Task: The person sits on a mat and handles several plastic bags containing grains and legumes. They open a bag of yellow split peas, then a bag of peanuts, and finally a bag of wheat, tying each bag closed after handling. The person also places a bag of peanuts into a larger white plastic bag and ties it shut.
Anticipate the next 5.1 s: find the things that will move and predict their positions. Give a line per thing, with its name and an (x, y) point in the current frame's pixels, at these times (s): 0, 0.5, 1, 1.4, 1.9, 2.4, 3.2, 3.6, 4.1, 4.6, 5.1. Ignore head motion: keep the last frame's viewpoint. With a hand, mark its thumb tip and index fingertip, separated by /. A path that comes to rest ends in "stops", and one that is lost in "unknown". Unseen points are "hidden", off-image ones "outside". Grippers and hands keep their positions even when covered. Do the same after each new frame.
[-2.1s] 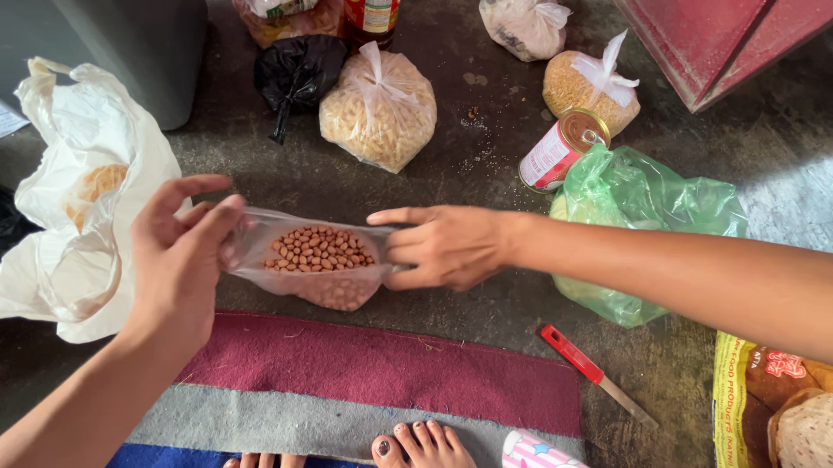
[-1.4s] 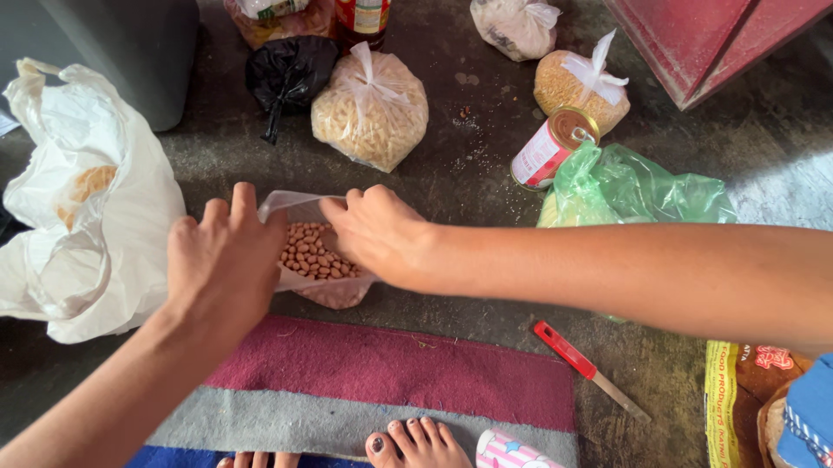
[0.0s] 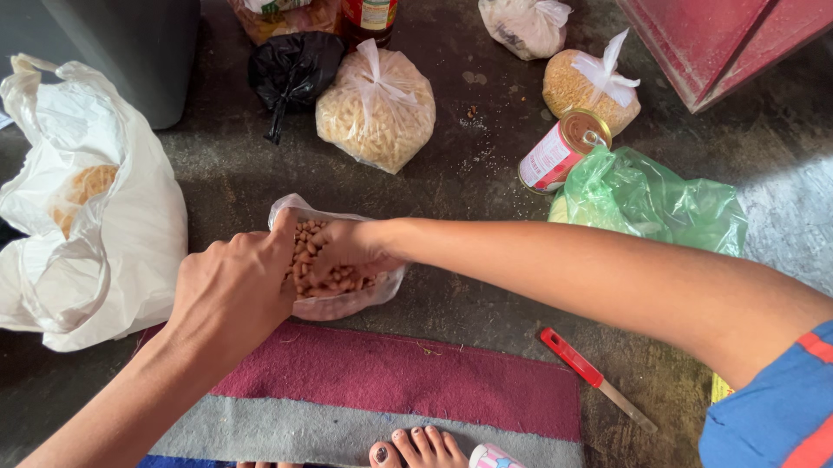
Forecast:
clear plastic bag of peanuts: (336, 263) (328, 266) (336, 262) (327, 264) (321, 267) (333, 255) (345, 218) (347, 218) (356, 226) (348, 234) (351, 231)
left hand: (279, 282)/(276, 220) (292, 228)/(282, 208) (348, 230)/(340, 242) (293, 235)/(288, 228) (314, 322)/(268, 294) (299, 302)/(307, 269) (304, 308)/(309, 271) (302, 327)/(315, 292) (273, 313)/(308, 298) (312, 266)/(312, 255) (341, 224)/(346, 215)
right hand: (316, 276)/(311, 271) (330, 214)/(304, 236) (335, 224)/(304, 235) (340, 229)/(329, 245) (335, 233)/(326, 240) (336, 206)/(345, 216) (354, 152)/(368, 158) (353, 147)/(365, 155) (356, 197)/(345, 200) (357, 231)/(346, 219) (350, 236)/(336, 228)

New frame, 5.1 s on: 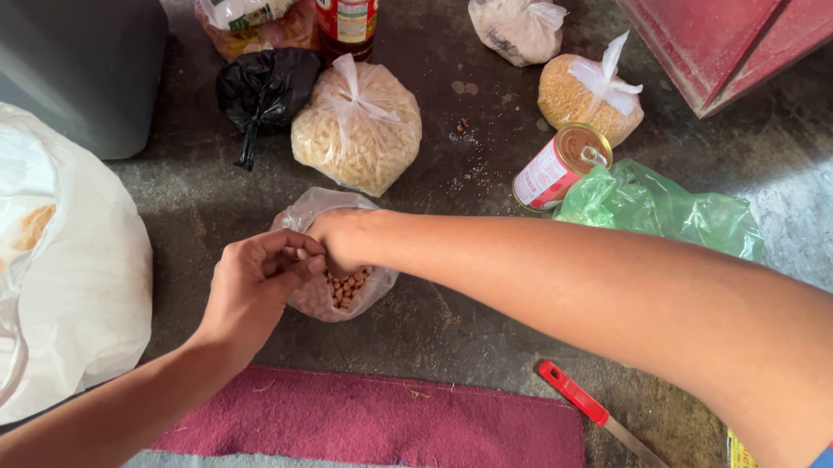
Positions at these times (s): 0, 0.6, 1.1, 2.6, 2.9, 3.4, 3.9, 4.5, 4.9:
clear plastic bag of peanuts: (335, 260) (348, 259) (340, 250) (282, 202) (264, 214) (264, 214) (267, 220) (279, 235) (284, 296)
left hand: (317, 264)/(323, 254) (355, 226)/(357, 218) (342, 246)/(361, 231) (202, 175)/(170, 141) (127, 242)/(105, 178) outside (236, 230)/(184, 156) (176, 222)/(190, 236) (182, 300)/(204, 277)
right hand: (333, 267)/(318, 258) (325, 209)/(325, 226) (359, 207)/(343, 227) (312, 190)/(285, 184) (322, 183)/(280, 188) (274, 265)/(206, 274) (329, 273)/(303, 261) (320, 247)/(309, 229) (273, 352)/(255, 291)

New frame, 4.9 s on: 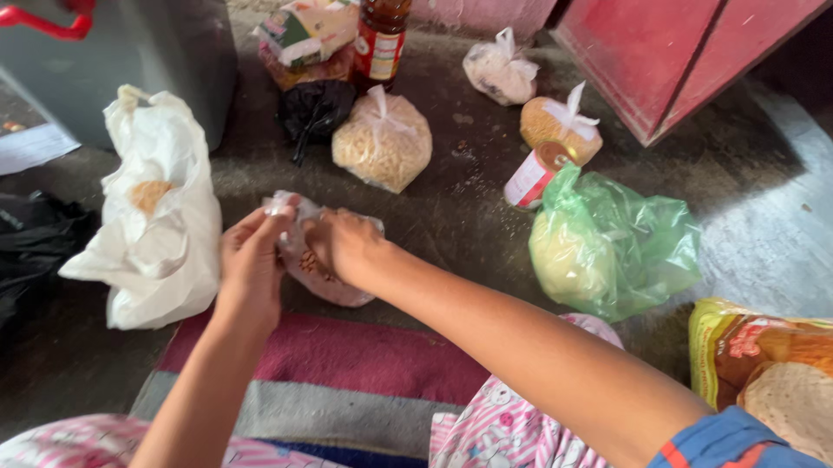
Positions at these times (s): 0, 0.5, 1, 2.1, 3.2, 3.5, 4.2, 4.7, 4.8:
clear plastic bag of peanuts: (323, 255) (330, 257) (325, 256) (317, 255) (298, 256) (302, 258) (327, 273) (325, 279) (320, 283)
left hand: (283, 215)/(293, 205) (293, 212)/(298, 190) (279, 240)/(272, 208) (255, 220)/(251, 188) (235, 204)/(251, 199) (240, 211)/(246, 203) (309, 241)/(292, 209) (304, 260)/(277, 195) (301, 249)/(279, 206)
right hand: (327, 275)/(313, 234) (329, 279)/(323, 251) (340, 247)/(325, 230) (302, 244)/(299, 243) (331, 188)/(325, 195) (324, 192)/(330, 204) (327, 230)/(323, 219) (312, 221)/(309, 236) (307, 211)/(302, 230)

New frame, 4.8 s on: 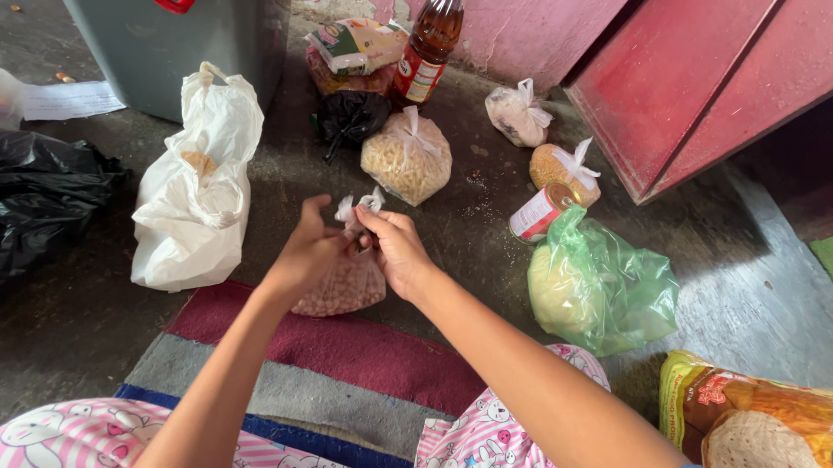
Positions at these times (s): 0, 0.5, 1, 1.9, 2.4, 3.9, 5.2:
clear plastic bag of peanuts: (344, 276) (347, 281) (344, 272) (377, 278) (391, 231) (392, 212) (387, 232)
left hand: (344, 237)/(329, 197) (336, 229)/(336, 213) (350, 213)/(337, 224) (374, 211)/(380, 209) (394, 180)/(394, 185) (363, 185)/(359, 193) (370, 208)/(361, 198)
right hand: (359, 204)/(349, 221) (367, 240)/(357, 238) (368, 232)/(366, 226) (400, 227)/(398, 226) (406, 192)/(412, 188) (418, 175)/(412, 186) (395, 208)/(387, 203)

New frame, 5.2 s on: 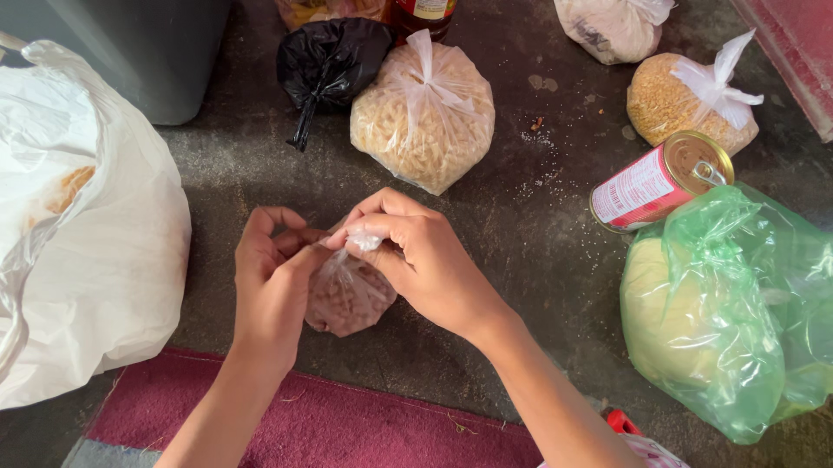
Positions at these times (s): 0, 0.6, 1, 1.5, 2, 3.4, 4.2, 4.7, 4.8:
clear plastic bag of peanuts: (349, 289) (362, 291) (359, 279) (369, 281) (356, 287) (364, 287) stops
left hand: (324, 242)/(308, 226) (354, 236)/(368, 235) (284, 236)/(294, 236) (336, 255)/(332, 190) (344, 262)/(341, 209) (346, 247)/(341, 208) stops
right hand: (355, 253)/(340, 245) (365, 240)/(373, 235) (377, 247)/(387, 246) (369, 220)/(352, 173) (356, 243)/(348, 207) stops

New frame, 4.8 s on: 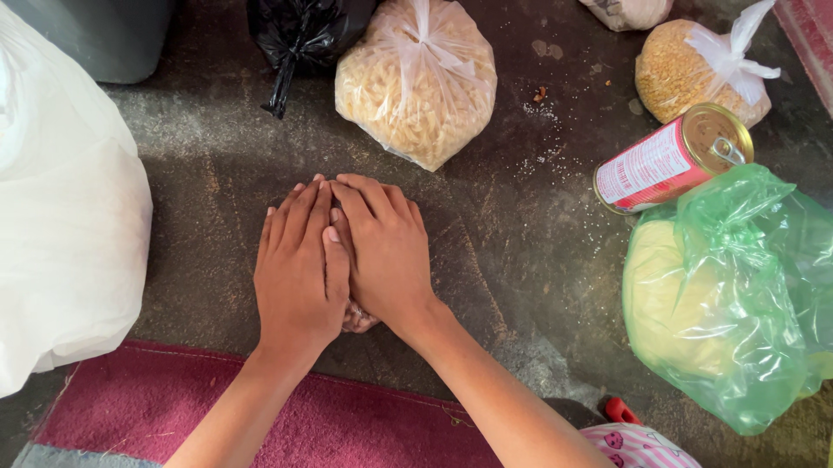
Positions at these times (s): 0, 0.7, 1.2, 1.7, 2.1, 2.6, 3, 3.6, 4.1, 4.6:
clear plastic bag of peanuts: (351, 273) (310, 255) (226, 228) outside outside outside outside (122, 386) hidden hidden
large white plastic bag: (68, 208) (68, 208) (23, 156) (40, 260) (21, 272) outside (41, 168) (232, 252) (247, 224) (266, 226)
left hand: (329, 232)/(323, 185) (275, 213)/(238, 131) outside outside outside outside unknown
right hand: (334, 219)/(332, 184) (289, 303)/(296, 213) (229, 173)/(194, 181) outside outside outside (138, 170)/outside (321, 369)/(313, 285) (395, 372)/(390, 300) (488, 308)/(505, 238)

